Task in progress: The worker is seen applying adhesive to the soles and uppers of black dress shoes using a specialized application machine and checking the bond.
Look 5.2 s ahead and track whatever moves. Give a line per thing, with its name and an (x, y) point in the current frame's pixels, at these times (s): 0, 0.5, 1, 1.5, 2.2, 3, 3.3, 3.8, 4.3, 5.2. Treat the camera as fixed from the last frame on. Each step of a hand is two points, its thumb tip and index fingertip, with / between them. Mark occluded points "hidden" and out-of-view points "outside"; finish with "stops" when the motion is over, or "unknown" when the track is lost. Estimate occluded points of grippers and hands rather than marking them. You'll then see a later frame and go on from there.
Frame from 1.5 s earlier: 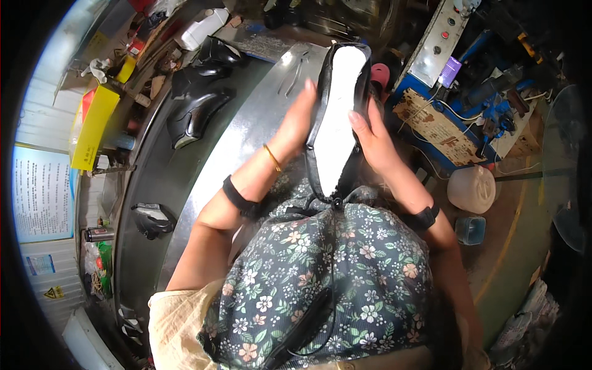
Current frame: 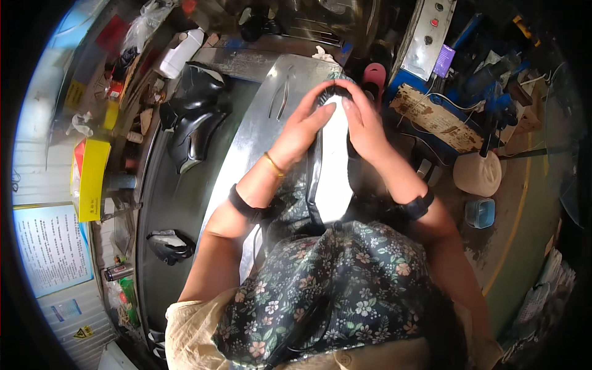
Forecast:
black dress shoe with white insole: (332, 155) (334, 155) (386, 192) (316, 33) (293, 31) stops
black dress shoe with white insole: (194, 137) (194, 137) (194, 137) (194, 137) (192, 135) (282, 140) (348, 165) (351, 154) (349, 156) (330, 151)
left hand: (329, 105)/(332, 84) (343, 125)/(332, 84) (366, 153)/(376, 131) (241, 162)/(241, 158) (217, 113)/(208, 145) (270, 202)/(251, 165) (347, 145)/(322, 88) (354, 131)/(335, 83) (348, 126)/(337, 87) (308, 100)/(305, 100)
right hand: (345, 101)/(340, 79) (351, 185)/(359, 146) (449, 170)/(426, 164) (338, 28)/(333, 26) (408, 142)/(406, 136) (342, 84)/(331, 65) (344, 113)/(341, 90) (349, 110)/(350, 88) (388, 113)/(358, 110) (342, 141)/(348, 120)

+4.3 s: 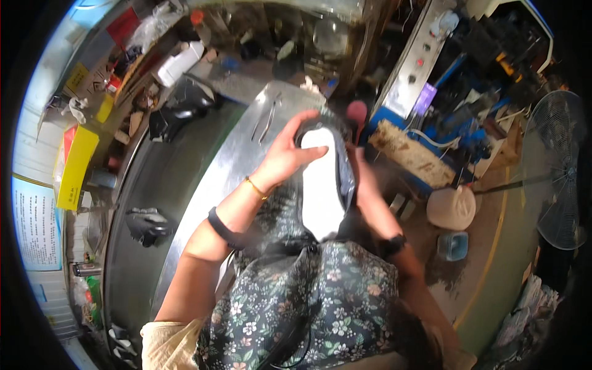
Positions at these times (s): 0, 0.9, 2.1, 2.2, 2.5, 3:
black dress shoe with white insole: (324, 180) (306, 174) (316, 180) (317, 177) (322, 171) (374, 186)
left hand: (326, 153)/(320, 116) (292, 126)/(288, 126) (324, 121)/(331, 114) (324, 120)/(334, 113) (334, 123)/(341, 110) (386, 237)/(409, 193)
right hand: (364, 144)/(336, 140) (318, 166)/(326, 149) (333, 116)/(320, 114) (333, 116)/(321, 115) (346, 120)/(335, 108) (418, 169)/(393, 159)

